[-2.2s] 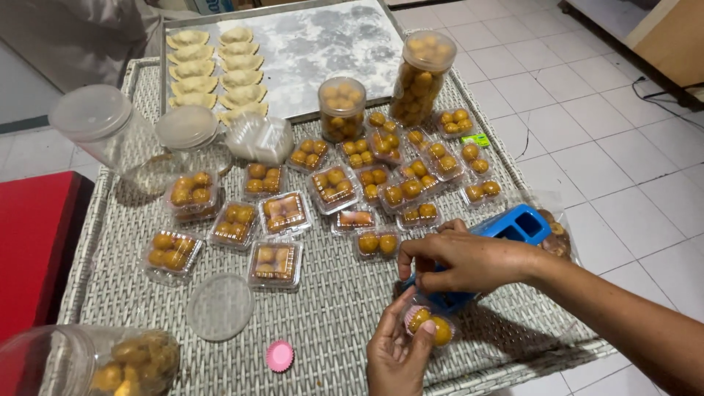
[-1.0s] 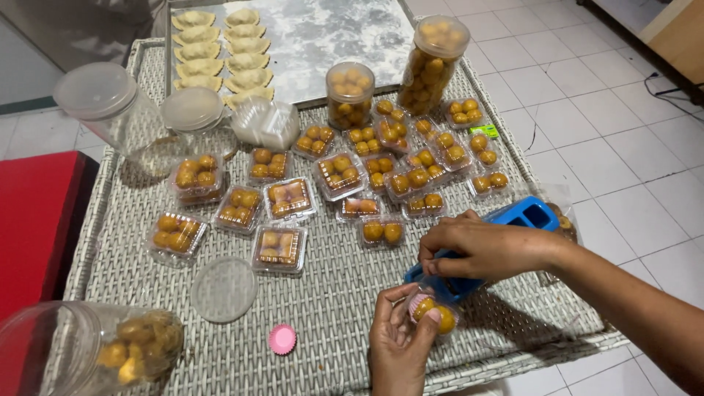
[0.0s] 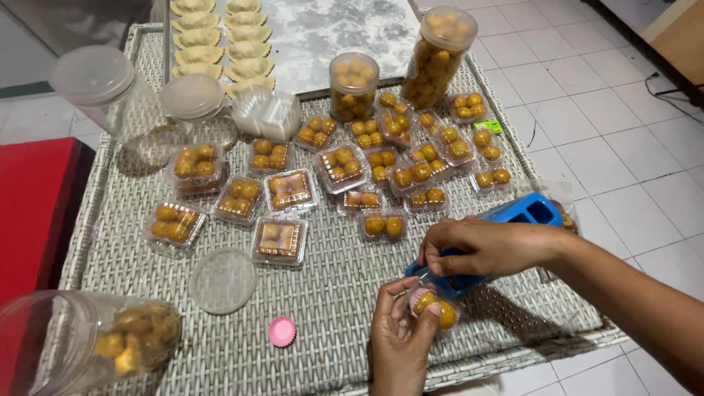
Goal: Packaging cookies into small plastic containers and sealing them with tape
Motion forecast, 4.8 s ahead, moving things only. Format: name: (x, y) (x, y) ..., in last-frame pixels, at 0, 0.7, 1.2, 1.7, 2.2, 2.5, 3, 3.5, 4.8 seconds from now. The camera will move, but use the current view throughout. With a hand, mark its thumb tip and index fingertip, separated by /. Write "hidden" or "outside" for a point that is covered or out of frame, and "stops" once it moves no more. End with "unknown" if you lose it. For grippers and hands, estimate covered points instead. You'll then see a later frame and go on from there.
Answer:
small clear plastic container with two cookies: (433, 308) (409, 297) (410, 294) (411, 293) (409, 293) (411, 298) (410, 300) (411, 303) (407, 308)
left hand: (436, 304)/(420, 285) (408, 301)/(385, 283) (410, 303)/(387, 284) (411, 305)/(389, 284) (413, 305)/(392, 286) (418, 309)/(395, 287) (422, 313)/(401, 289) (424, 318)/(404, 294) (425, 319)/(403, 301)
right hand: (430, 268)/(434, 274) (402, 266)/(409, 277) (412, 260)/(411, 274) (419, 261)/(417, 272) (421, 264)/(430, 278) (410, 280)/(419, 282) (405, 282)/(413, 293) (409, 285)/(415, 295) (407, 288)/(421, 294)

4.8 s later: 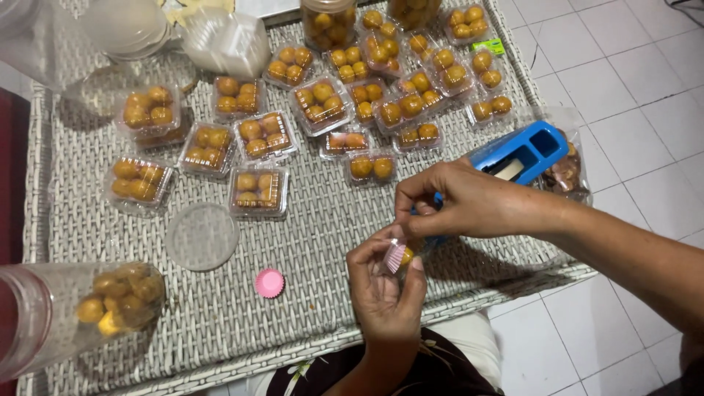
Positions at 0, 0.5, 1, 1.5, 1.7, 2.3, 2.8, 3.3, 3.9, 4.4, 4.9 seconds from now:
small clear plastic container with two cookies: (397, 255) (399, 253) (400, 254) (407, 246) (407, 246) (409, 243) (409, 241) (406, 238) (412, 240) (410, 238) (411, 246)
left hand: (416, 265)/(392, 248) (414, 259)/(389, 230) (414, 262)/(392, 244) (415, 265)/(390, 246) (414, 265)/(391, 246) (409, 259)/(383, 240) (405, 255)/(379, 237) (402, 253)/(376, 235) (410, 256)/(381, 236) (407, 253)/(378, 234) (397, 242)/(392, 234)
right hand: (396, 234)/(411, 239) (392, 229)/(407, 237) (393, 235)/(411, 238) (404, 207)/(422, 226) (411, 208)/(427, 227) (428, 214)/(440, 222) (430, 214)/(440, 224) (433, 218)/(432, 222) (433, 216)/(436, 215) (432, 220)/(445, 225) (433, 230)/(454, 232)

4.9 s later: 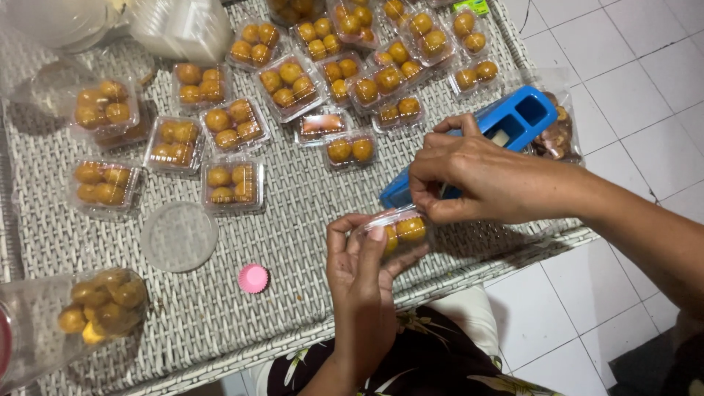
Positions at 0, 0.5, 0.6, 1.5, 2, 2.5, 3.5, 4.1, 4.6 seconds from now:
small clear plastic container with two cookies: (395, 233) (394, 234) (393, 232) (395, 234) (391, 233) (385, 245) (388, 245) (379, 244) (374, 238)
left hand: (378, 231)/(373, 222) (371, 229)/(368, 225) (366, 223)/(369, 222) (366, 233)/(369, 226) (362, 231)/(361, 230) (369, 234)/(365, 230) (372, 234)/(372, 234) (361, 236)/(366, 234) (356, 229)/(362, 207)
right hand: (418, 214)/(440, 214) (410, 206)/(432, 216) (409, 208)/(432, 214) (408, 210)/(414, 203) (406, 206)/(398, 190) (377, 228)/(388, 222) (382, 234)/(402, 231) (372, 229)/(393, 227) (372, 219)/(386, 223)

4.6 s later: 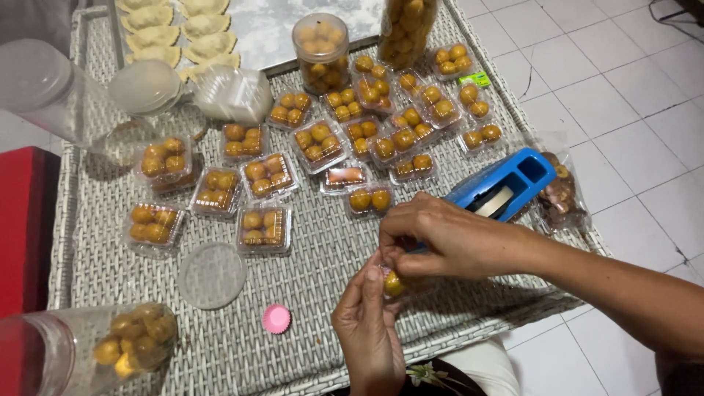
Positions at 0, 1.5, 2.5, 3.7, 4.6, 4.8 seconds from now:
small clear plastic container with two cookies: (391, 280) (412, 283) (416, 283) (389, 280) stops
left hand: (374, 273)/(379, 252) (406, 285)/(400, 272) (437, 282)/(430, 259) (400, 287)/(393, 255) (394, 289)/(382, 260) (395, 287)/(382, 260)
right hand: (390, 262)/(402, 267) (418, 261)/(438, 260) (443, 246)/(453, 243) (414, 239)/(424, 248) (403, 249)/(411, 258) (398, 249)/(414, 258)

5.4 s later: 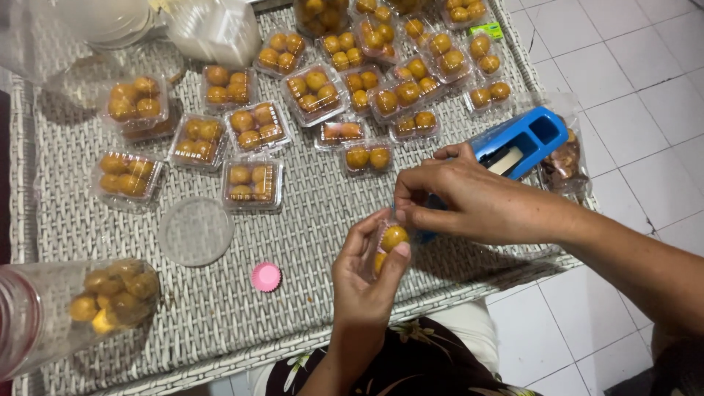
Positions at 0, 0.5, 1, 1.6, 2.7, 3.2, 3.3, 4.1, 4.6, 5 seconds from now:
small clear plastic container with two cookies: (388, 246) (390, 246) (391, 240) (402, 238) (399, 243) (401, 244) (402, 245) (406, 255) (405, 259) (404, 251)
left hand: (405, 245)/(395, 213) (402, 243)/(388, 217) (401, 239)/(389, 210) (401, 236)/(394, 212) (386, 229)/(391, 220) (383, 232)/(391, 221) (385, 232)/(391, 223) (391, 237)/(389, 227) (378, 239)/(382, 230) (388, 236)/(384, 221)
right hand: (393, 221)/(412, 229) (407, 207)/(398, 195) (413, 204)/(434, 211) (415, 202)/(429, 208) (414, 213)/(425, 211) (420, 212)/(409, 174) (425, 202)/(416, 184) (402, 229)/(417, 233) (389, 235)/(401, 231) (400, 227)/(404, 220)

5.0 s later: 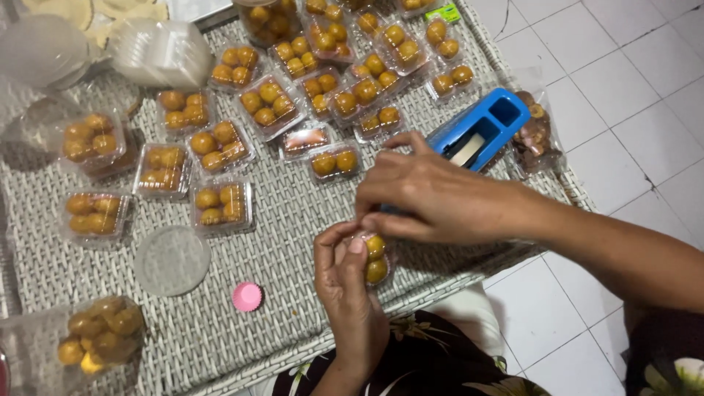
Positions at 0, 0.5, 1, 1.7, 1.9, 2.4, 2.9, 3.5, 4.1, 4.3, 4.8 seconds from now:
small clear plastic container with two cookies: (374, 257) (376, 254) (369, 245) (374, 244) (377, 245) (374, 245) (367, 245) stops
left hand: (356, 244)/(352, 229) (356, 243)/(363, 234) (380, 245)/(364, 229) (379, 249)/(366, 232) (381, 250)/(368, 234) (384, 250)/(370, 232) (355, 251)/(348, 215) (375, 257)/(355, 235) (375, 254)/(360, 229) (371, 252)/(357, 231) (369, 253)/(355, 238)
right hand: (364, 235)/(372, 225) (379, 231)/(392, 224) (390, 204)/(393, 204) (404, 211)/(394, 216) (398, 216)/(401, 216) (399, 214)/(402, 213) (377, 219)/(382, 223) (366, 221)/(385, 226) (364, 227)/(373, 221) (366, 226)/(370, 219) (362, 229)/(386, 233)

